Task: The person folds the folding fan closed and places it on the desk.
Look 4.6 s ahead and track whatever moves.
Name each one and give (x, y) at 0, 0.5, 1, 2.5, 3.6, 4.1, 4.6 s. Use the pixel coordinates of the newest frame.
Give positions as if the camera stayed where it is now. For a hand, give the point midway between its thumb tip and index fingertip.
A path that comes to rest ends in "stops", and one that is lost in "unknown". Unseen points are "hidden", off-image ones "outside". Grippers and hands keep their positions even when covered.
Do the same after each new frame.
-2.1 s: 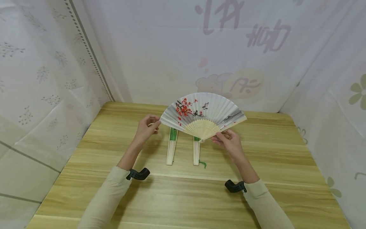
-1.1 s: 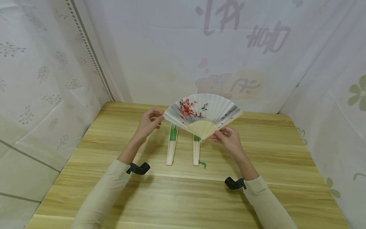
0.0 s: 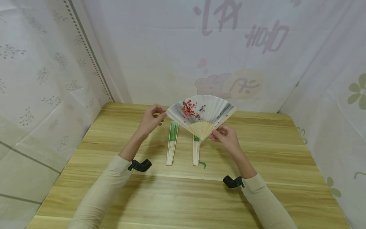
left hand: (161, 113) (163, 111) (165, 110) (174, 106) (179, 104) (182, 103) (184, 103)
right hand: (208, 132) (207, 132) (206, 132) (204, 131) (201, 132) stops

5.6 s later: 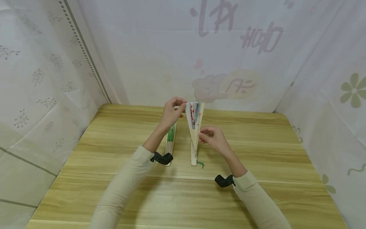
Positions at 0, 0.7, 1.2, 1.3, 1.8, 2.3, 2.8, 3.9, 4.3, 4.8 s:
left hand: (181, 104) (183, 105) (183, 106) (183, 106) (183, 106) (183, 110) (183, 109) (185, 109) stops

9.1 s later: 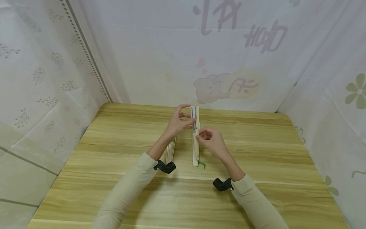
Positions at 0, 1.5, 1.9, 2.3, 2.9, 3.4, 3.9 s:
white folding fan with red blossoms: (196, 132) (215, 143) (216, 146) (217, 147) (220, 149) (220, 152) (220, 153)
left hand: (188, 113) (209, 143) (210, 145) (211, 147) (213, 149) stops
right hand: (192, 136) (214, 145) (215, 147) (216, 148) (218, 151) stops

